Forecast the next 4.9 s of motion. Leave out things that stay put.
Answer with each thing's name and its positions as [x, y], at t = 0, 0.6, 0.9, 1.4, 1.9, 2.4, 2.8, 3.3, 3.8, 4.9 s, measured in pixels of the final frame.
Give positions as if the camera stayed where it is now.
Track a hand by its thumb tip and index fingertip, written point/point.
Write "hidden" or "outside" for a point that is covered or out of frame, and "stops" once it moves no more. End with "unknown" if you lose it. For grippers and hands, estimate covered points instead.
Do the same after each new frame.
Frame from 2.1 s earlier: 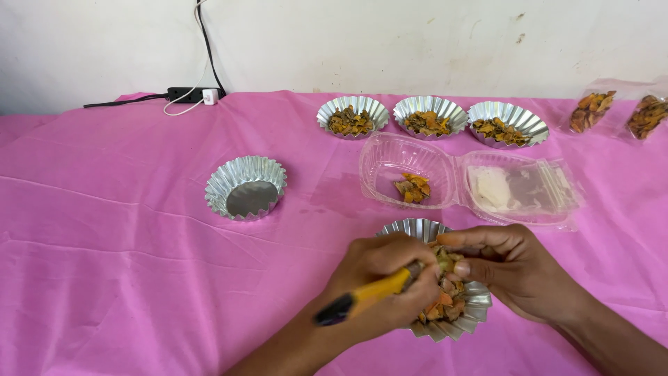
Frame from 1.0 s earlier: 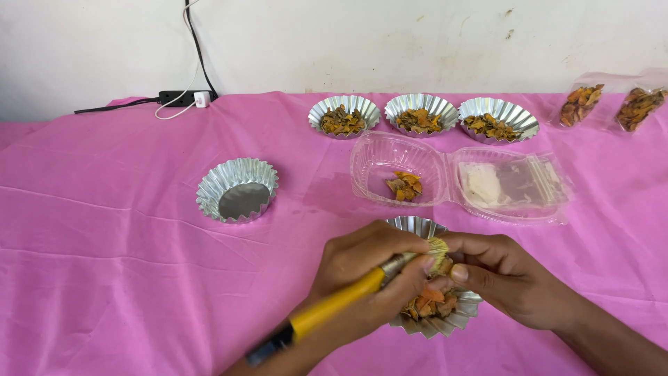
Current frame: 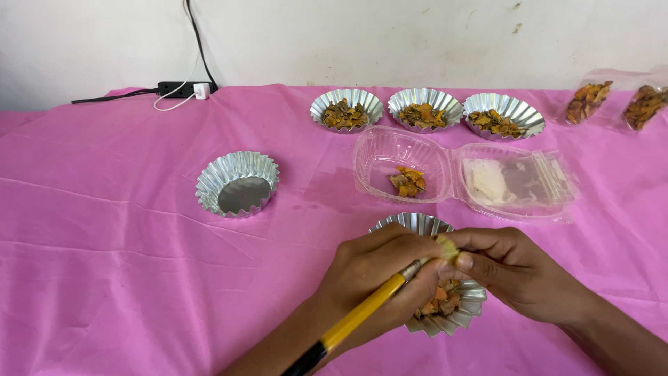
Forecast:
yellow-handled paintbrush: [367, 307] [381, 292] [394, 285] [372, 292] [377, 298] [381, 290] [358, 296] [359, 277] [381, 286] [337, 280]
dried turmeric slice: [451, 257] [451, 258] [448, 260] [443, 252] [454, 250] [452, 262] [453, 260] [444, 246] [445, 241] [407, 172]
left hand: [439, 260]/[445, 249] [430, 272]/[431, 273] [428, 282]/[425, 286] [431, 257]/[439, 252] [438, 275]/[444, 268] [430, 280]/[437, 280] [438, 262]/[448, 246] [429, 256]/[437, 270] [433, 275]/[436, 276] [394, 224]/[399, 216]
right hand: [457, 260]/[426, 250] [452, 264]/[420, 254] [448, 267]/[419, 255] [436, 263]/[428, 249] [460, 257]/[436, 231] [456, 264]/[428, 244] [452, 272]/[424, 259] [452, 258]/[429, 229] [455, 250]/[434, 225] [431, 161]/[437, 168]

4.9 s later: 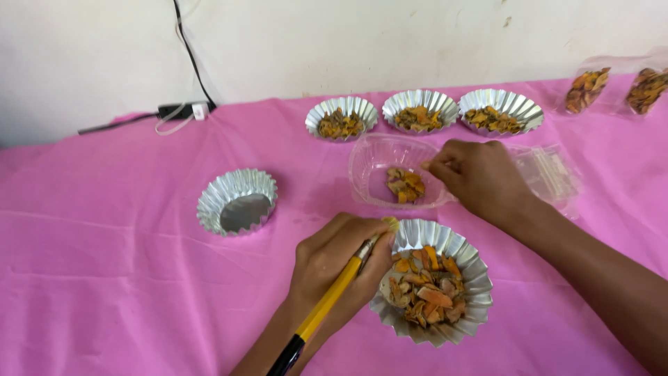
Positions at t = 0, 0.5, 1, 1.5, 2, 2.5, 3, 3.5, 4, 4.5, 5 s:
yellow-handled paintbrush: [333, 296] [346, 305] [362, 300] [352, 301] [389, 306] [376, 314] [371, 319] [357, 310] [397, 318] [386, 301] [366, 309]
orange dried turmeric slice: hidden hidden [444, 259] [442, 262] [451, 258] [456, 261] [462, 255] [459, 269] [454, 261] [450, 264] [455, 267]
left hand: [387, 236]/[391, 228] [395, 246]/[397, 236] [426, 270]/[433, 260] [428, 273]/[432, 268] [432, 294]/[430, 294] [444, 280]/[450, 271] [449, 273]/[452, 261] [444, 264]/[449, 251] [443, 278]/[447, 265] [433, 271]/[440, 263] [432, 267]/[443, 250]
right hand: [427, 165]/[434, 171] [436, 298]/[440, 299] [451, 266]/[449, 268] [452, 282]/[430, 251] [460, 268]/[447, 246] [460, 279]/[446, 253] [467, 270]/[451, 248] [463, 278]/[448, 255] [458, 270]/[449, 251] [459, 272]/[445, 252] [460, 279]/[449, 256]

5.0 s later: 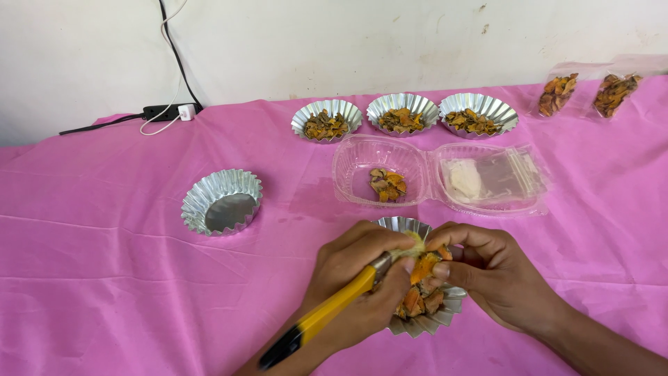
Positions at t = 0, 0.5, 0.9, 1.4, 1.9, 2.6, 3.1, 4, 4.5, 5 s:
yellow-handled paintbrush: [343, 299] [343, 302] [366, 298] [372, 293] [331, 269] [354, 270] [358, 281] [345, 277] [347, 280] [371, 280]
orange dried turmeric slice: [431, 260] [435, 261] [436, 256] [417, 232] [393, 206] [428, 244] [431, 242] [428, 248] [430, 251] [433, 241]
left hand: [406, 258]/[415, 241] [413, 269]/[421, 257] [402, 283]/[411, 272] [398, 277]/[404, 268] [365, 240]/[383, 220] [418, 240]/[424, 225] [409, 251]/[424, 234] [410, 252]/[415, 235] [411, 260]/[416, 231] [407, 271]/[412, 270]
right hand: [436, 271]/[426, 249] [437, 277]/[425, 257] [441, 268]/[430, 251] [427, 241]/[418, 232] [409, 214]/[401, 202] [445, 253]/[425, 230] [446, 252]/[427, 231] [433, 256]/[426, 246] [443, 256]/[427, 237] [446, 252]/[432, 234]

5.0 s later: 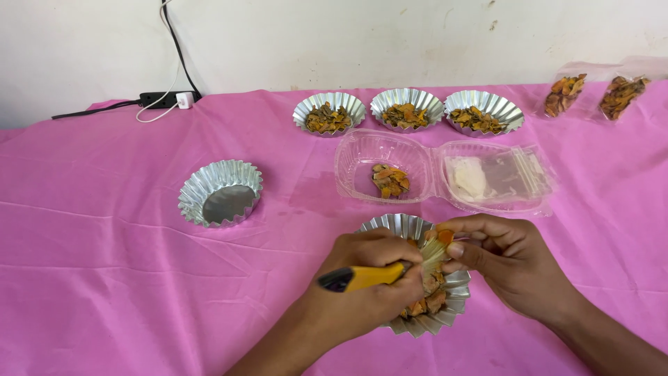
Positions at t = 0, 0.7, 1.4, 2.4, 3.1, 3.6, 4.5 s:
yellow-handled paintbrush: [376, 276] [360, 275] [337, 261] [338, 269] [344, 285] [345, 287] [372, 278]
orange dried turmeric slice: [443, 238] [438, 235] [360, 171] stops
left hand: [413, 268]/[419, 268] [415, 251]/[423, 240] [366, 218]/[374, 208] [401, 249]/[407, 240] [402, 249]/[405, 238] [407, 244]/[408, 226] [412, 260]/[414, 255]
right hand: [451, 249]/[437, 231] [442, 250]/[427, 232] [400, 242]/[391, 235] [441, 254]/[432, 236] [441, 249]/[431, 223] [450, 248]/[440, 229] [444, 241]/[435, 228]

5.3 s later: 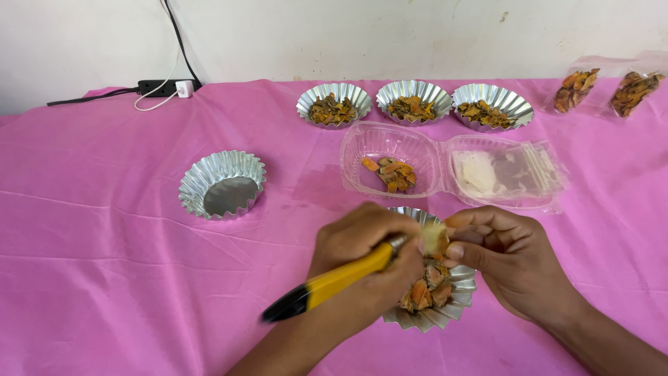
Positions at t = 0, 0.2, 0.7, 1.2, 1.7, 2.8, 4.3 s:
yellow-handled paintbrush: [352, 273] [381, 274] [383, 265] [350, 251] [356, 252] [346, 271] [353, 284]
dried turmeric slice: [441, 240] [445, 232] [428, 177] [400, 174] stops
left hand: [406, 243]/[418, 239] [421, 268]/[420, 269] [419, 247]/[421, 246] [384, 212]/[385, 202] [388, 216]/[390, 208] [412, 248]/[418, 245] [420, 245]/[427, 234]
right hand: [452, 252]/[447, 223] [458, 246]/[458, 220] [430, 179]/[430, 169] [425, 218]/[423, 228] [391, 269]/[402, 271] [449, 259]/[438, 238] [464, 255]/[437, 232]

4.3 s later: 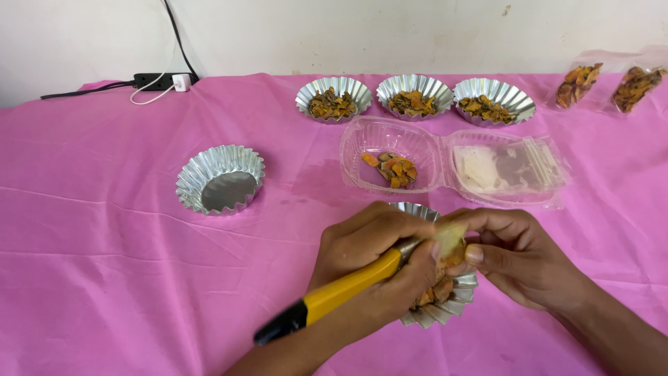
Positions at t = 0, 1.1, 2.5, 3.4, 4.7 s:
yellow-handled paintbrush: [357, 282] [381, 275] [360, 275] [361, 282] [378, 283]
dried turmeric slice: [454, 249] [445, 232] [453, 250] [454, 250] [458, 247]
left hand: [425, 242]/[433, 231] [431, 246]/[433, 237] [422, 252]/[425, 250] [429, 262]/[434, 266] [430, 279]/[434, 276]
right hand: [468, 253]/[441, 229] [456, 228]/[425, 218] [463, 257]/[453, 241] [465, 268]/[445, 235] [466, 268]/[448, 233]

